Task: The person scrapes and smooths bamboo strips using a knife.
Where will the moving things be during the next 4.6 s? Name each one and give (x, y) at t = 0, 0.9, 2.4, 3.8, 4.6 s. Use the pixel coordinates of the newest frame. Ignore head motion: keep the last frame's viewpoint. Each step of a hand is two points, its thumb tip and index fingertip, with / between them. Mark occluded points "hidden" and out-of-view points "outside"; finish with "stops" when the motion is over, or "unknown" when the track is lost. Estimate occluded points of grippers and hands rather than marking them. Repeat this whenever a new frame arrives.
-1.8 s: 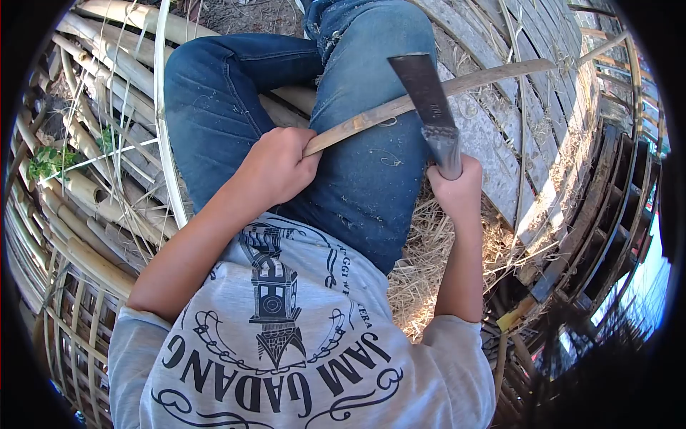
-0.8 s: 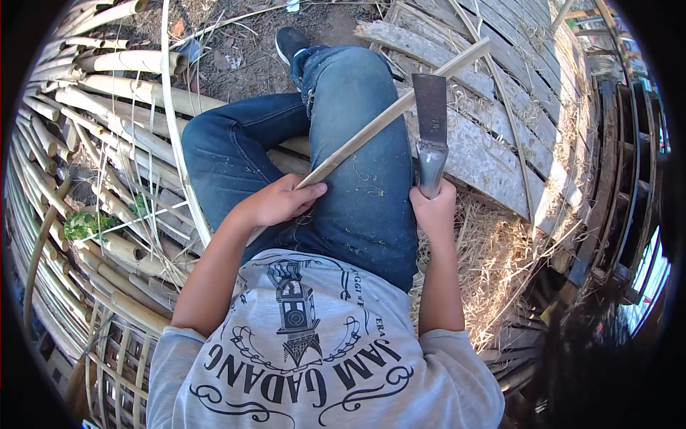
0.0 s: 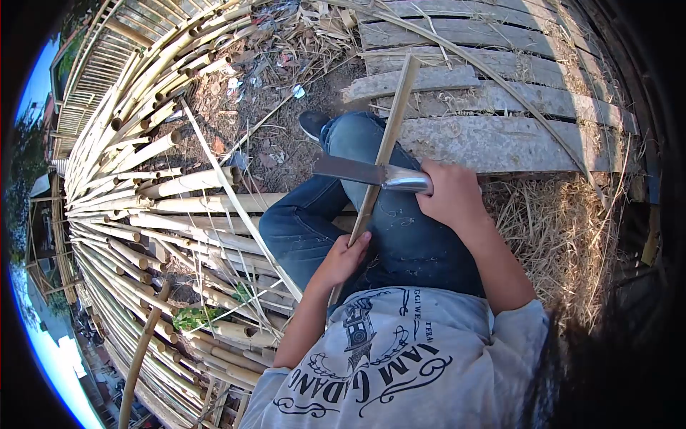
flat bamboo strip: (378, 172) (354, 233) (337, 263) (366, 216) (346, 259)
broad knife with metal handle: (377, 175) (378, 162) (384, 155) (389, 189) (407, 164)
left hand: (369, 231)/(361, 254) (333, 296)/(331, 309) (323, 324)/(327, 326) (346, 279)/(349, 288) (325, 323)/(331, 325)
right hand: (423, 189)/(430, 177) (420, 178)/(423, 173) (419, 177)/(420, 170) (427, 197)/(435, 194) (428, 188)/(434, 186)

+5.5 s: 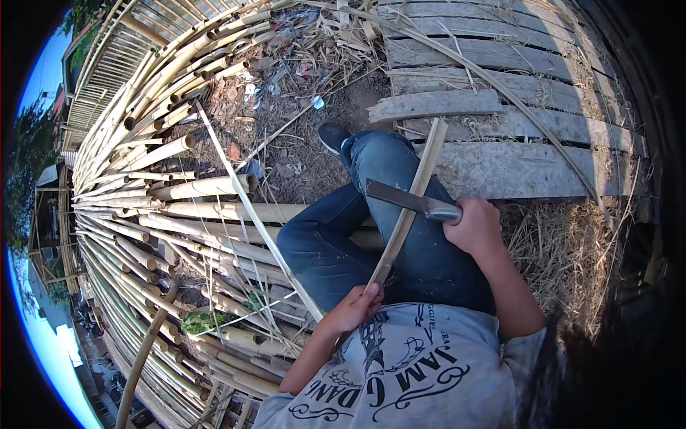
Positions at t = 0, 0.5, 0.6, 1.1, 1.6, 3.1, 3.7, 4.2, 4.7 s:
flat bamboo strip: (404, 223) (392, 244) (390, 246) (379, 266) (354, 257) (381, 262) (377, 280) (365, 294) (399, 223)
broad knife with metal handle: (418, 204) (417, 208) (414, 211) (420, 207) (436, 191) (425, 199) (427, 205) (462, 167) (476, 181)
left hand: (378, 283)/(377, 304) (361, 309)/(366, 326) (356, 315)/(363, 331) (345, 332)/(350, 345) (329, 318)/(336, 336) (360, 316)/(366, 333) (350, 336)/(365, 334) (338, 356)/(342, 365) (371, 264)/(381, 293)
right hand: (452, 218)/(458, 214) (448, 222)/(455, 216) (449, 220)/(456, 214) (448, 221)/(455, 217) (450, 213)/(457, 213) (442, 221)/(451, 217) (442, 220)/(452, 216) (458, 204)/(466, 204) (469, 215)/(485, 221)

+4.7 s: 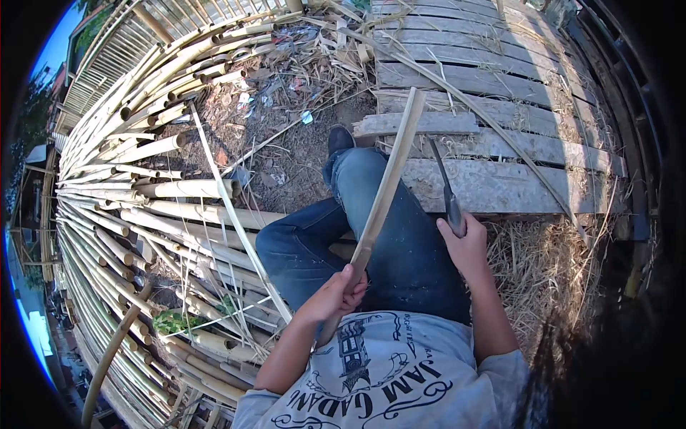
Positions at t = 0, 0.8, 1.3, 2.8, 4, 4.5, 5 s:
flat bamboo strip: (374, 225) (387, 228) (372, 257) (395, 222) (362, 271) (346, 293) (356, 236)
broad knife with metal handle: (448, 191) (403, 219) (416, 209) (416, 208) (405, 228) (415, 207) (439, 204)
left hand: (346, 261)/(354, 292) (364, 259)/(366, 288) (338, 306)/(342, 330) (375, 257)/(379, 292) (328, 330)/(327, 340) (320, 359)/(322, 363) (349, 306)/(338, 309)
right hand: (441, 222)/(456, 229) (431, 232)/(436, 228) (431, 224)/(436, 221) (441, 226)/(443, 225) (428, 232)/(434, 224) (431, 226)/(436, 223) (433, 224)/(441, 226)

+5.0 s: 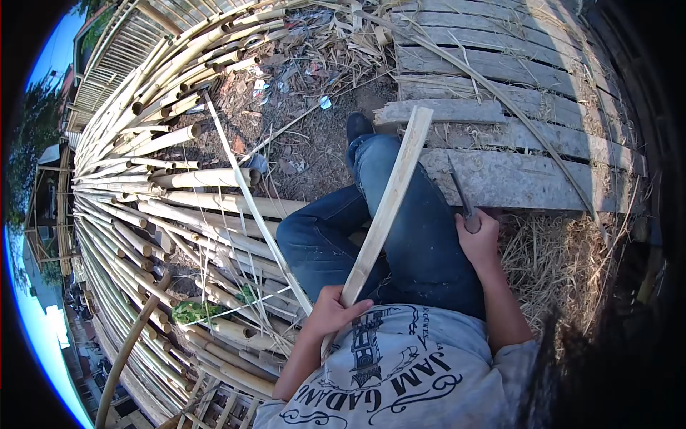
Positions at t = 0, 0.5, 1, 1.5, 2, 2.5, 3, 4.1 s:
flat bamboo strip: (378, 231) (416, 227) (398, 257) (387, 244) (411, 221) (395, 251) (360, 298) (415, 205)
broad knife with metal handle: (464, 198) (431, 220) (445, 204) (449, 229) (429, 230) (428, 237) (452, 196) (435, 208)
left hand: (369, 303)/(358, 305) (397, 283)/(399, 263) (362, 327)/(362, 306) (356, 315)/(354, 288) (377, 290)/(384, 263) (364, 321)/(368, 296) (328, 359)/(336, 337) (391, 260)/(387, 250)
right hand: (458, 220)/(466, 222) (455, 227)/(464, 228) (456, 216)/(462, 212) (459, 236)/(466, 234) (453, 236)/(462, 234) (452, 240)/(459, 236) (457, 221)/(463, 223) (454, 226)/(459, 225)

